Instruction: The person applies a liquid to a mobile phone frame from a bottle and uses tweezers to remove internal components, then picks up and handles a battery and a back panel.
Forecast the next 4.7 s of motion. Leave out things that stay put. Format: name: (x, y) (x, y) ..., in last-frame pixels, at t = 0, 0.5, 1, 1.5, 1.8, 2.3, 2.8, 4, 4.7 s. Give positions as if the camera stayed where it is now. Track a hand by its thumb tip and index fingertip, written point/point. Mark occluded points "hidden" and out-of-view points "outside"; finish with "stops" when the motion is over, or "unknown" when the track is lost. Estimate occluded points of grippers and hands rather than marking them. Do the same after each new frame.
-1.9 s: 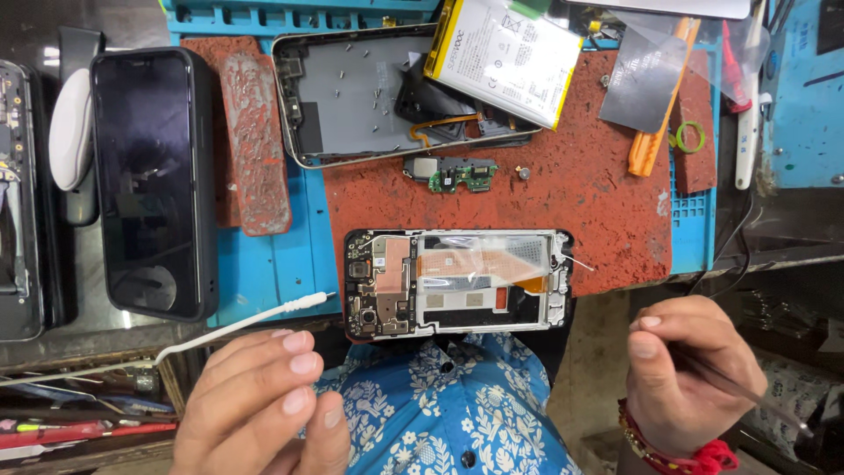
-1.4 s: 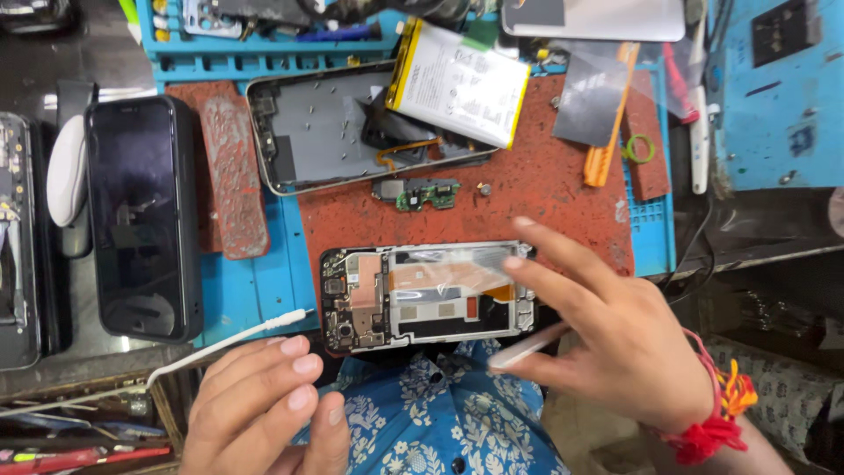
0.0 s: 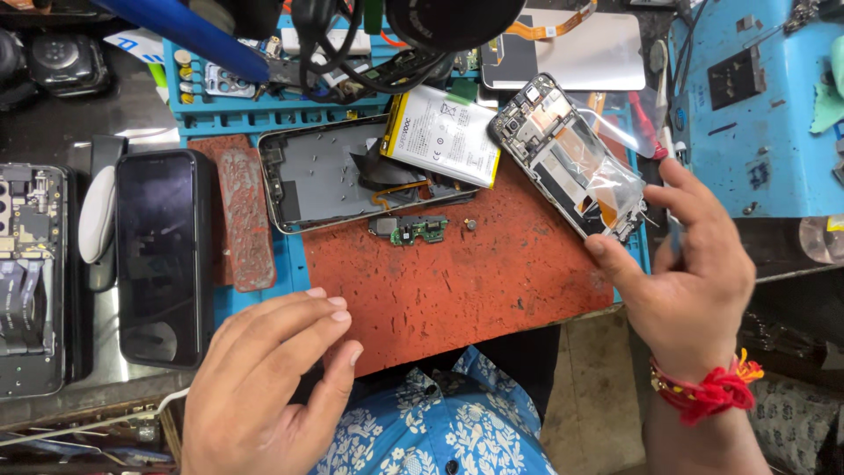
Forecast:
opened phone body with motherboard: (570, 161) (536, 152) (536, 152) (536, 152) (536, 152) (583, 153) (653, 263) (484, 367) (487, 371)
metal tweezers: (674, 224) (584, 169) (493, 112) (527, 110) (599, 158) (614, 147) hidden (704, 214) (647, 205)
orange utility knife: (596, 106) (596, 106) (596, 106) (596, 106) (596, 106) (596, 106) (596, 106) (654, 197) (698, 161)
clear plastic sheet: (630, 121) (630, 121) (630, 121) (630, 121) (630, 121) (630, 121) (630, 121) (612, 112) hidden
left hand: (352, 344)/(340, 314) (321, 292)/(301, 218) (309, 235)/(265, 99) (307, 237)/(265, 106) (324, 251)/(286, 114) (351, 293)/(316, 167) (397, 351)/(386, 258) (452, 366)/(452, 314) (454, 375)/(454, 325)
right hand: (587, 243)/(640, 191) (485, 194)/(490, 124) (478, 182)/(479, 90) (502, 185)/(515, 90) (548, 216)/(588, 129) (554, 201)/(617, 116) (616, 321)/(651, 258) (656, 240)/(679, 230) (598, 212)/(635, 182)

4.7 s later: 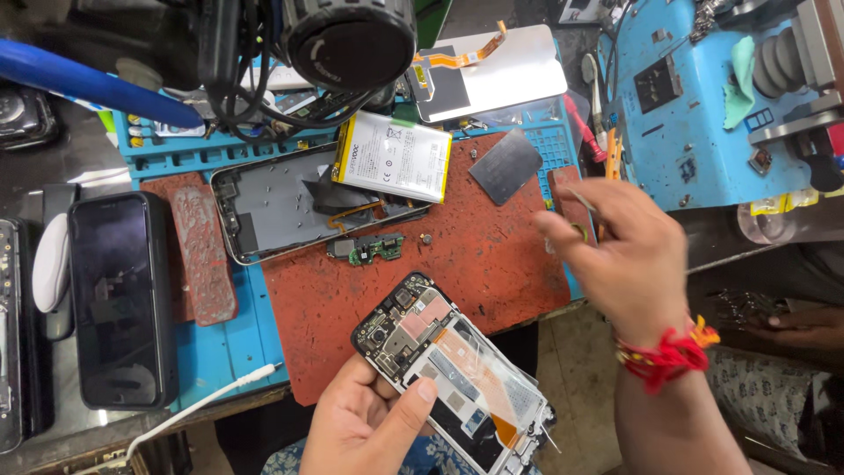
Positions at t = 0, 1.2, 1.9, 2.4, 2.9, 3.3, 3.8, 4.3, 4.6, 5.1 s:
opened phone body with motherboard: (451, 376) (557, 229) (522, 171) stops
metal tweezers: (583, 205) hidden hidden (433, 143) (462, 173) (484, 341) (473, 197) (429, 126) (458, 104) (448, 94)
white battery with yellow edges: (392, 157) (392, 157) (392, 157) (388, 148) (410, 163) (433, 301) stops
left hand: (423, 384)/(422, 336) (509, 316)/(464, 244) (366, 389)/(358, 321) (264, 265)/(207, 158) (267, 263)/(208, 129) (269, 262)/(217, 119) (271, 267)/(218, 117) (276, 270)/(232, 129) stops
right hand: (541, 215)/(571, 185) (546, 292)/(606, 221) (506, 269)/(537, 192) (414, 196)/(410, 116) (443, 220)/(449, 144) (484, 338)/(474, 290) (440, 224)/(441, 168) (411, 164)/(421, 120) (428, 148)/(434, 118) (421, 149)/(426, 118)

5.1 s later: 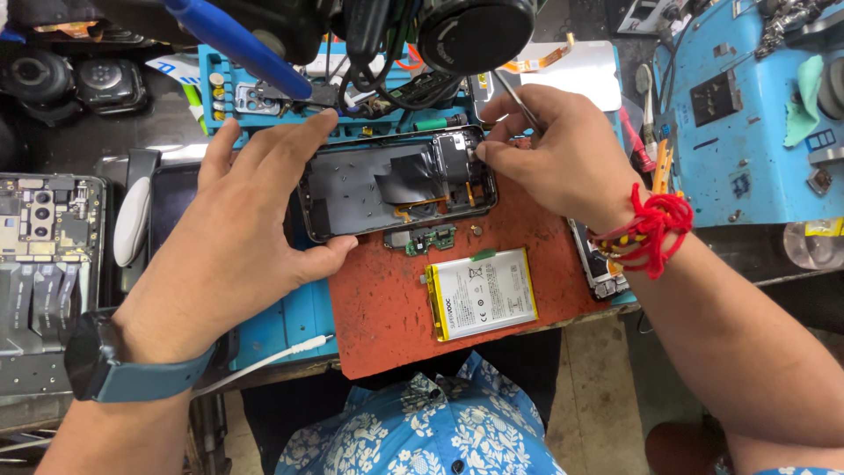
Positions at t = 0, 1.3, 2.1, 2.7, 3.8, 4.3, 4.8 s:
metal tweezers: (518, 102) (519, 233) (513, 224) (514, 220) hidden hidden hidden
hollow phone frame with orange flex cable: (398, 182) (399, 182) (396, 182) (381, 177) (336, 182) (314, 178) (284, 177)
grey phone back panel: (353, 189) (353, 189) (353, 189) (353, 189) (399, 212) (398, 195) (398, 195)
small green circuit board: (430, 240) (430, 240) (430, 240) (430, 240) (430, 240) (430, 240) (411, 248)
left hand: (348, 250)/(326, 113) (346, 248)/(320, 111) (346, 246)/(317, 113) (319, 247)/(279, 111) (284, 256)/(214, 119) (260, 250)/(177, 110) (234, 248)/(142, 108)
right hand: (486, 151)/(493, 123) (556, 261)/(543, 223) (547, 250)/(536, 220) (551, 241)/(541, 219) (546, 250)/(497, 183) (526, 224)/(492, 164) (409, 268)/(394, 229)

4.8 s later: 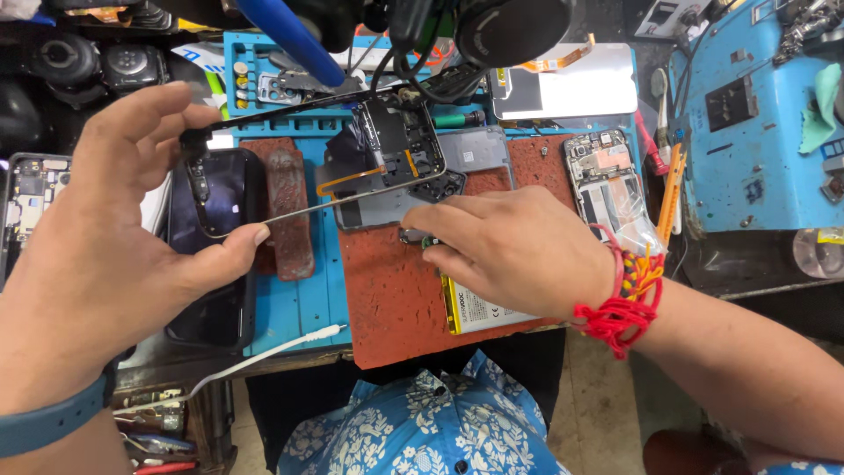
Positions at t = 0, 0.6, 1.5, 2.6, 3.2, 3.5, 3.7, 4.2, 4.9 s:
metal tweezers: hidden (411, 228) (599, 120) (610, 139) (579, 147) (632, 112) (601, 129) (521, 173) (439, 227)
hollow phone frame with orange flex cable: (314, 164) (306, 163) (322, 166) (317, 170) (315, 172) (310, 171) (301, 167) (271, 159) (255, 164)
small green circuit board: (430, 241) (462, 226) (537, 191) (537, 191) (537, 191) (537, 191) (537, 191) hidden hidden
narrow black speaker module: (413, 235) (476, 206) (553, 170) (553, 159) (568, 160) (572, 141) (569, 166) (457, 185) (405, 192)
left hand: (258, 233)/(180, 88) (252, 234)/(171, 93) (266, 233)/(195, 94) (264, 240)/(185, 102) (262, 241)/(185, 106) (255, 244)/(169, 104) (245, 242)/(153, 102) (219, 243)/(106, 96) (204, 247)/(85, 108)
right hand: (429, 261)/(416, 221) (428, 242)/(415, 214) (555, 150)/(564, 137) (563, 177)/(574, 144) (568, 168)/(580, 168) (589, 146)/(585, 150) (585, 151)/(582, 172) (477, 211)/(470, 189) (421, 232)/(429, 216)

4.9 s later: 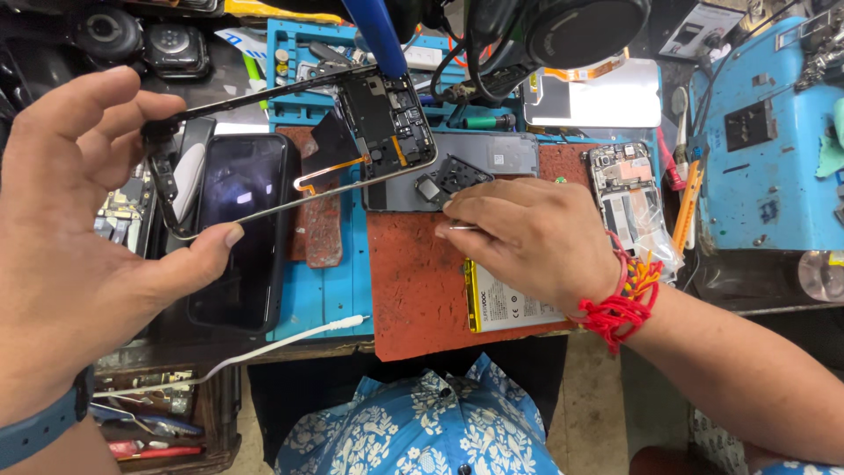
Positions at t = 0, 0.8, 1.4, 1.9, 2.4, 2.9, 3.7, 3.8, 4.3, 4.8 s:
metal tweezers: (464, 228) (465, 188) (460, 191) (468, 198) (518, 206) (521, 210) (542, 167) (514, 190) (522, 224) (568, 199)
grey phone back panel: (446, 172) (446, 172) (413, 190) (433, 179) stops
narrow black speaker module: (431, 191) hidden hidden hidden (461, 180) (467, 189) (467, 177) (450, 173) (451, 205) (485, 192)
left hand: (231, 232)/(133, 83) (229, 229)/(132, 80) (227, 228)/(127, 81) (228, 231)/(124, 82) (232, 230)/(135, 85) (232, 231)/(137, 87) (231, 232)/(127, 88) (232, 233)/(128, 87) (229, 234)/(121, 89) (228, 236)/(117, 92)
right hand: (446, 232)/(455, 217) (438, 190)/(445, 173) (429, 197)/(437, 176) (444, 198)/(448, 174) (497, 208)/(494, 184) (499, 217)/(501, 193) (492, 190)/(493, 174) (479, 197)/(481, 178) (484, 232)/(486, 214) (515, 218)/(515, 202)

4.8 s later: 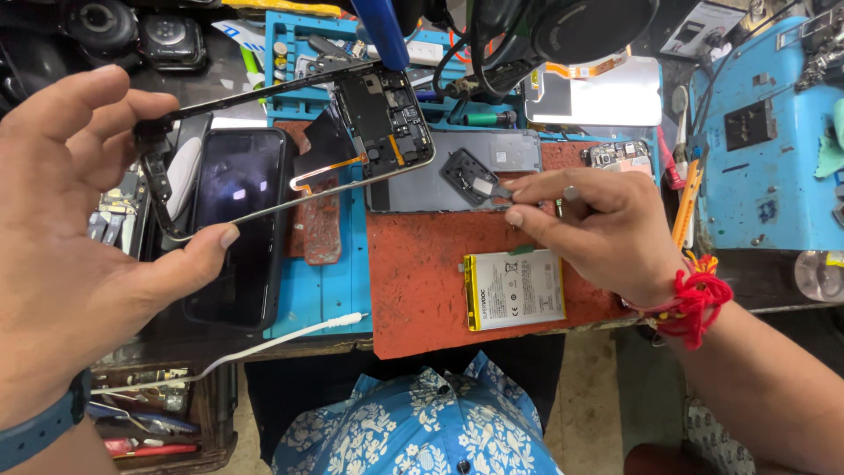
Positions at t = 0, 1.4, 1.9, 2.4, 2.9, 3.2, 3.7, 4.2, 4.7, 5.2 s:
metal tweezers: (570, 198) (528, 147) (480, 270) (481, 236) (468, 231) (457, 235) (526, 142) (459, 149) (431, 247) (451, 212)
grey phone back panel: (442, 172) (442, 172) (442, 172) (442, 172) (442, 172) (442, 172) (449, 169) (442, 176) (447, 153) (447, 153)
narrow black speaker module: (489, 189) (411, 251) stops
black camera cover plate: (468, 175) (459, 176) (420, 249) (428, 214) (423, 223) (420, 237) (432, 226) (432, 226) (416, 214) (432, 220)
left hand: (229, 229)/(119, 79) (230, 240)/(118, 86) (224, 239)/(110, 85) (226, 244)/(104, 83) (229, 243)/(102, 84) (230, 245)/(108, 90) (226, 248)/(100, 93) stops
right hand: (517, 216)/(517, 200) (484, 190)/(495, 175) (457, 264)/(457, 246) (459, 241)/(446, 226) (429, 247)/(451, 229) (420, 258)/(441, 231) (489, 163)/(487, 139) (462, 156)/(461, 142) (445, 245)/(421, 233) (454, 212)/(430, 196)

